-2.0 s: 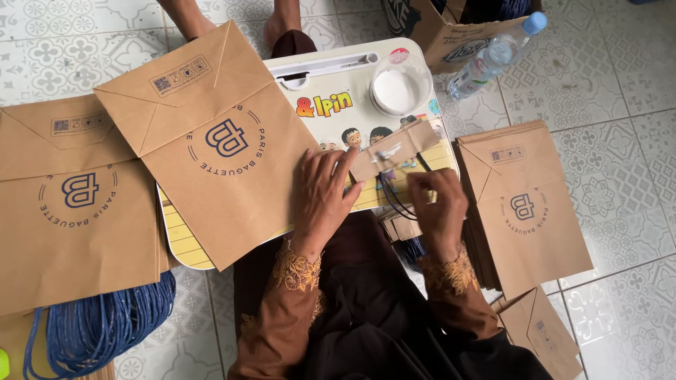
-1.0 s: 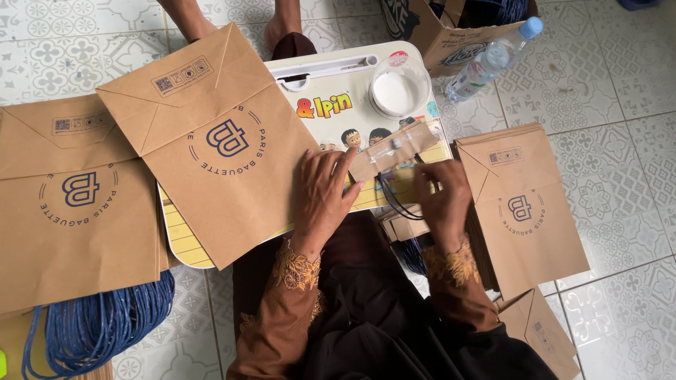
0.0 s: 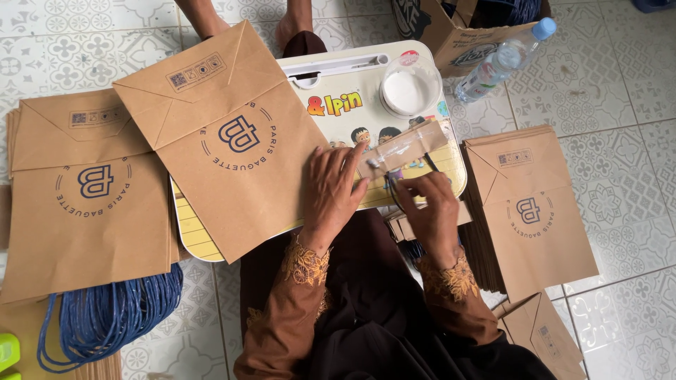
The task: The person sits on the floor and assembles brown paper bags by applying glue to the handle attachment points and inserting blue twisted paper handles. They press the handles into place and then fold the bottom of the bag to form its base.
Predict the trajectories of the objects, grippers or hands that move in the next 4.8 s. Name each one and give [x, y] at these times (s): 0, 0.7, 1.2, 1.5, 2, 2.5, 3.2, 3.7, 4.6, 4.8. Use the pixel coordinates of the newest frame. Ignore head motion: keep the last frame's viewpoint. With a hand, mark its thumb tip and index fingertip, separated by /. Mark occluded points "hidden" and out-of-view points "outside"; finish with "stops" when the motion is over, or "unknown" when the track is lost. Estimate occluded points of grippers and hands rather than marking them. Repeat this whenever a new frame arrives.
thin glue brush: [383, 173] [378, 177] [381, 184] [404, 172] [427, 165] [421, 166] [399, 183] [407, 178] [412, 157] [441, 140]
right hand: [401, 186]/[400, 185] [393, 190]/[393, 188] [395, 195]/[397, 193] [417, 183]/[419, 182] [436, 178]/[437, 179] [432, 180]/[433, 180] [408, 197]/[412, 198] [418, 190]/[422, 190] [421, 171]/[425, 169] [453, 157]/[455, 156]

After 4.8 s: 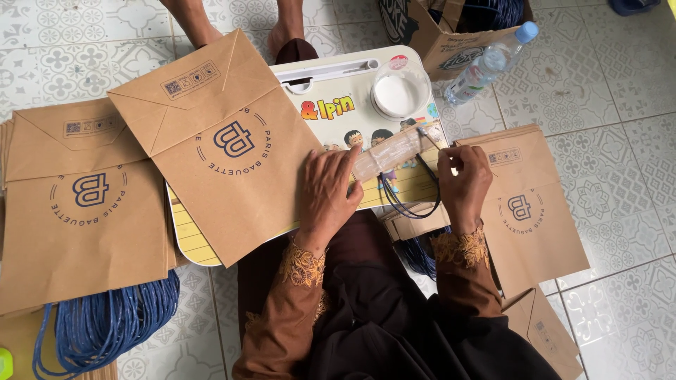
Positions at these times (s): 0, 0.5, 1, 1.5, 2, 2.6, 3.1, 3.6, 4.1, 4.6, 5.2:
thin glue brush: [431, 140] [435, 146] [433, 157] [423, 164] [419, 163] [392, 174] [389, 161] [428, 117] [373, 166] [379, 177] [402, 159]
right hand: [444, 156]/[446, 156] [447, 161]/[448, 161] [446, 169]/[446, 169] [434, 175]/[436, 175] [431, 177]/[433, 178] [401, 184]/[403, 184] [399, 175]/[402, 173] [449, 128]/[448, 130] [390, 174]/[394, 171] [394, 184]/[397, 184] [415, 170]/[420, 171]

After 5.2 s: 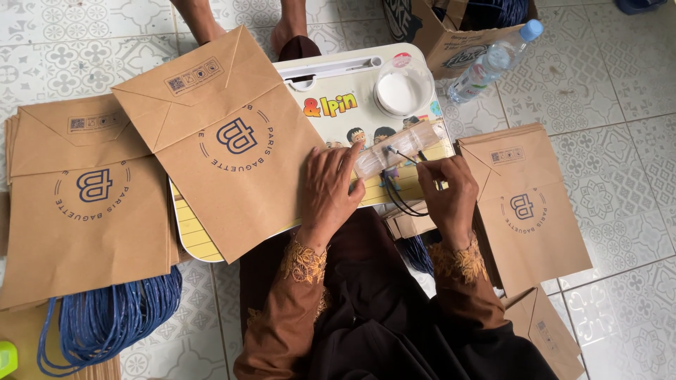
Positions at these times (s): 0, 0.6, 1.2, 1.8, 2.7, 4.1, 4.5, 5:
thin glue brush: [405, 157] [449, 140] [463, 113] [410, 96] stops
blue twisted handle with brown paper strip: [397, 151] [397, 151] [397, 151] [398, 151] [397, 154] [471, 146] [293, 258] [305, 213]
left hand: [358, 179]/[360, 140] [359, 180]/[360, 140] [359, 179]/[360, 140] [359, 180]/[360, 141] [359, 179]/[361, 141] [251, 222]/[243, 190] [239, 208]/[245, 181] [238, 209]/[246, 181]
right hand: [418, 168]/[422, 169] [465, 152]/[465, 154] [481, 127]/[478, 130] [430, 140]/[433, 129] [462, 134]/[459, 121] [529, 190]/[527, 180] [341, 257]/[341, 250] [349, 226]/[351, 220]

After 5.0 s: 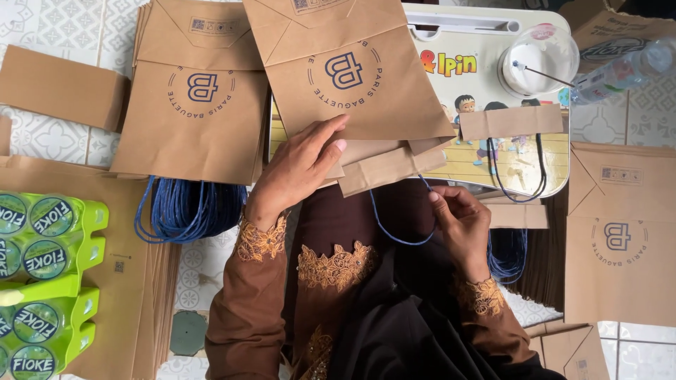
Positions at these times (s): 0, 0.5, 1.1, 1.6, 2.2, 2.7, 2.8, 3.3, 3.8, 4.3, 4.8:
blue twisted handle with brown paper strip: [391, 169] [379, 160] stops
left hand: [340, 143]/[352, 117] [344, 161]/[352, 125] [349, 168]/[355, 129] [348, 169]/[354, 132] [350, 169]/[355, 134] [354, 166]/[355, 146] stops
right hand: [430, 195]/[433, 190] [418, 178]/[419, 171] [418, 177]/[417, 169] [417, 177]/[417, 169] [418, 176]/[417, 169] [418, 177]/[417, 171] [418, 177]/[417, 171] [418, 178]/[417, 170] [415, 179]/[417, 170] [365, 200]/[363, 170] [363, 194]/[359, 166]

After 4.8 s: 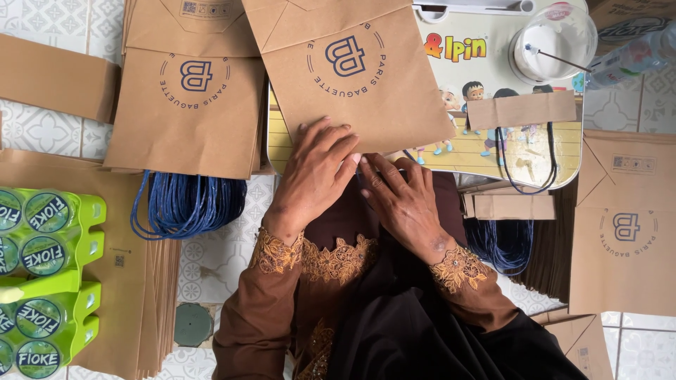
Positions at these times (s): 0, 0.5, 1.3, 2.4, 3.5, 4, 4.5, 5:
blue twisted handle with brown paper strip: [382, 156] [378, 162] [373, 191] [392, 171] stops
left hand: [358, 155]/[358, 139] [356, 161]/[357, 139] [347, 171]/[354, 142] [369, 161]/[380, 124] [359, 147]/[377, 130] [348, 154]/[374, 134] [359, 148]/[372, 130] [359, 145]/[372, 126]
right hand: [365, 188]/[362, 159] [391, 177]/[385, 153] [385, 184]/[382, 153] [390, 171]/[397, 143] [430, 127]/[425, 121] [428, 133]/[417, 127] [436, 134]/[421, 128] [422, 154]/[410, 142]

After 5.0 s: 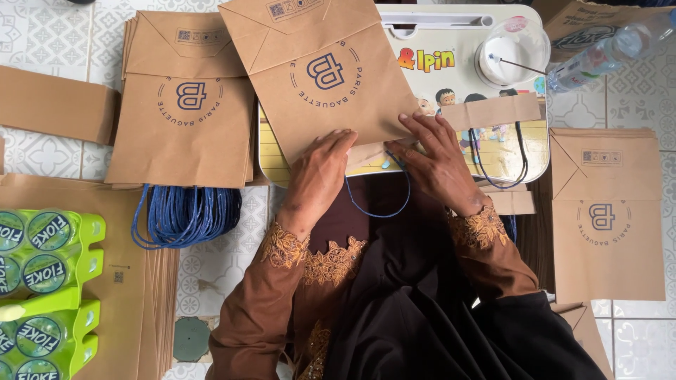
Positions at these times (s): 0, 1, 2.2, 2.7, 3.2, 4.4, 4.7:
thin glue brush: [518, 64] [518, 64] [522, 63] [519, 79] [549, 107] [526, 120] [477, 125]
left hand: [344, 152]/[356, 134] [355, 173]/[360, 138] [451, 156]/[456, 124] [453, 158]/[459, 130] [455, 157]/[459, 134] stops
right hand: [402, 157]/[390, 146] [373, 175]/[371, 151] [543, 73]/[542, 70] [544, 85]/[537, 91] [553, 122]/[555, 117] [530, 136]/[531, 133] [482, 148]/[483, 143]

